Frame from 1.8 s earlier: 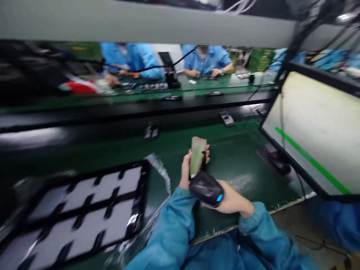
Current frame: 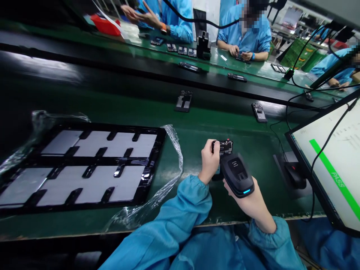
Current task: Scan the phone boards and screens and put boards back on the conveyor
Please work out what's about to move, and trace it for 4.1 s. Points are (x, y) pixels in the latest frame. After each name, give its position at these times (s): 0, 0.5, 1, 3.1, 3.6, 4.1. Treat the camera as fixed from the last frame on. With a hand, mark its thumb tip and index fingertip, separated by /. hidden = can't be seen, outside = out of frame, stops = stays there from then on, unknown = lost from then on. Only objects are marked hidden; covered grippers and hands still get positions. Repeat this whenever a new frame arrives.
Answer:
black handheld barcode scanner: (237, 176) (242, 181) (246, 185) (249, 194) (234, 185) (247, 169)
black phone with exposed board: (222, 156) (223, 158) (223, 160) (241, 164) (236, 160) (243, 170)
left hand: (217, 142)/(219, 146) (220, 147)/(211, 138) (218, 146)/(207, 136) (226, 148)/(214, 138) (227, 145)/(215, 135) (227, 158)/(217, 139)
right hand: (224, 187)/(228, 179) (227, 193)/(235, 197) (231, 195)/(235, 197) (240, 204)/(241, 197) (230, 198)/(231, 193) (239, 171)/(236, 163)

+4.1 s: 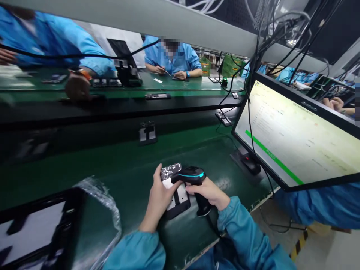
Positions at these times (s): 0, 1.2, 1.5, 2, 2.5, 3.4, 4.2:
black handheld barcode scanner: (195, 184) (186, 182) (186, 182) (197, 167) (205, 192) (210, 179) (173, 189)
black phone with exposed board: (175, 191) (148, 210) (149, 213) (173, 195) (182, 195) (200, 126) (200, 126)
black phone with exposed board: (147, 133) (147, 133) (147, 133) (147, 133) (147, 133) hidden (148, 172)
flat white phone battery: hidden hidden (119, 176) (174, 193) (184, 199) (200, 127) (200, 127)
left hand: (176, 181)/(157, 166) outside (144, 163)/(143, 154) (177, 185)/(176, 176) (183, 213)/(169, 200) unknown
right hand: (182, 191)/(182, 183) (177, 187)/(174, 182) (178, 190)/(177, 185) (189, 166)/(185, 166) (198, 194)/(196, 183) (203, 182)/(203, 180) (158, 206)/(169, 190)

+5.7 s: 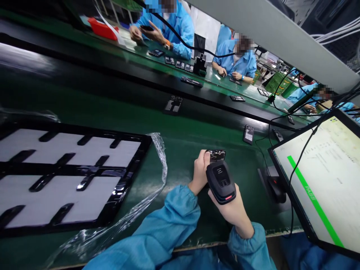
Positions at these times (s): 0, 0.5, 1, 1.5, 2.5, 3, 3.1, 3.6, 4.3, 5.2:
black handheld barcode scanner: (220, 182) (229, 189) (226, 196) (215, 199) (231, 177) (227, 175) (227, 176) (222, 177) (219, 182) (223, 175)
black phone with exposed board: (214, 161) (214, 166) (215, 166) (215, 165) (219, 192) (216, 188) (215, 187) (211, 189) (211, 193) (206, 192)
flat white phone battery: hidden hidden hidden hidden hidden hidden hidden outside (196, 159) (204, 191)
left hand: (209, 153)/(210, 159) (210, 157)/(208, 158) (211, 157)/(206, 152) (212, 157)/(204, 149) (216, 166)/(218, 163) (88, 161)/(74, 155) (65, 170)/(51, 165) (24, 172)/(13, 156) (198, 154)/(198, 147) (207, 188)/(211, 177)
right hand: (209, 193)/(214, 190) (216, 199)/(220, 201) (212, 210)/(216, 204) (205, 210)/(208, 210) (227, 181)/(224, 176) (222, 174)/(218, 170) (222, 174)/(218, 171) (218, 178)/(214, 173) (213, 188)/(210, 180) (221, 172)/(216, 169)

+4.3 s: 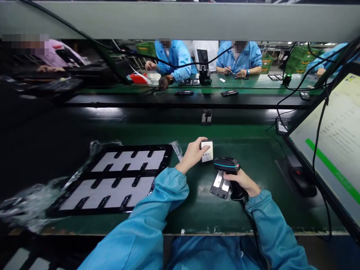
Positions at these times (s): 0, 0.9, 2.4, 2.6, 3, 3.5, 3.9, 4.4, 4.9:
black handheld barcode scanner: (231, 173) (237, 165) (255, 166) (235, 157) (234, 180) (241, 188) (244, 190) (234, 179) (226, 175)
black phone with exposed board: (222, 184) (221, 184) (258, 121) stops
black phone with exposed board: (207, 116) (207, 116) (214, 125) (225, 136) (223, 150) (220, 160) (218, 163) (224, 165) (223, 160)
flat white phone battery: (207, 151) (221, 183) (258, 123) stops
left hand: (208, 146)/(207, 139) (223, 180)/(226, 169) (214, 120)/(216, 122) (220, 130)/(221, 137) (215, 146)/(227, 143) (216, 147)/(225, 148) (217, 150)/(225, 150) (226, 153)/(222, 155) (218, 153)/(220, 157)
right hand: (223, 179)/(221, 171) (233, 162)/(229, 160) (248, 165)/(245, 161) (229, 166)/(232, 159) (226, 186)/(227, 186) (233, 194)/(236, 195) (238, 195)/(237, 195) (227, 188)/(231, 187) (220, 185)/(221, 181)

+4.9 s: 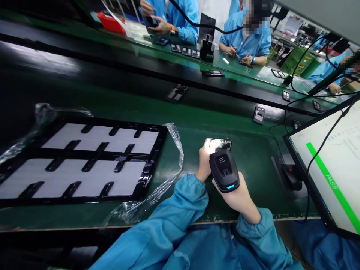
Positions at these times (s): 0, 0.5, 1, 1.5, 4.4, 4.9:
black handheld barcode scanner: (224, 172) (232, 174) (232, 174) (232, 175) (245, 187) (249, 188)
black phone with exposed board: (220, 151) (219, 153) (218, 154) (218, 155) (232, 165) (232, 164)
left hand: (214, 141)/(215, 147) (214, 142)/(213, 147) (213, 143)/(208, 143) (214, 144)/(209, 145) (221, 150)/(217, 148) (222, 148)/(218, 146)
right hand: (216, 184)/(218, 179) (219, 184)/(222, 187) (218, 185)/(225, 193) (217, 187)/(224, 192) (232, 198)/(235, 204) (236, 198)/(240, 205)

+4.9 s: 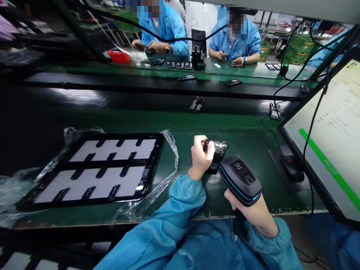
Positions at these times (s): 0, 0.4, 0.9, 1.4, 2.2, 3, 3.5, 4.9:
black handheld barcode scanner: (240, 181) (242, 182) (243, 183) (244, 184) (248, 161) (251, 153) (253, 157) (236, 148)
black phone with exposed board: (216, 155) (216, 155) (218, 155) (221, 157) (220, 166) (220, 165) (219, 164) (222, 165)
left hand: (211, 143)/(207, 141) (211, 142)/(207, 140) (213, 144)/(208, 141) (216, 146)/(211, 144) (224, 149)/(221, 148) (224, 147)/(221, 148) (223, 146)/(221, 150) (222, 145)/(220, 147)
right hand: (224, 194)/(231, 202) (227, 194)/(231, 199) (228, 196)/(232, 200) (228, 197)/(234, 203) (239, 165)/(237, 161) (243, 158)/(240, 155) (245, 161)/(243, 158) (229, 150)/(231, 151)

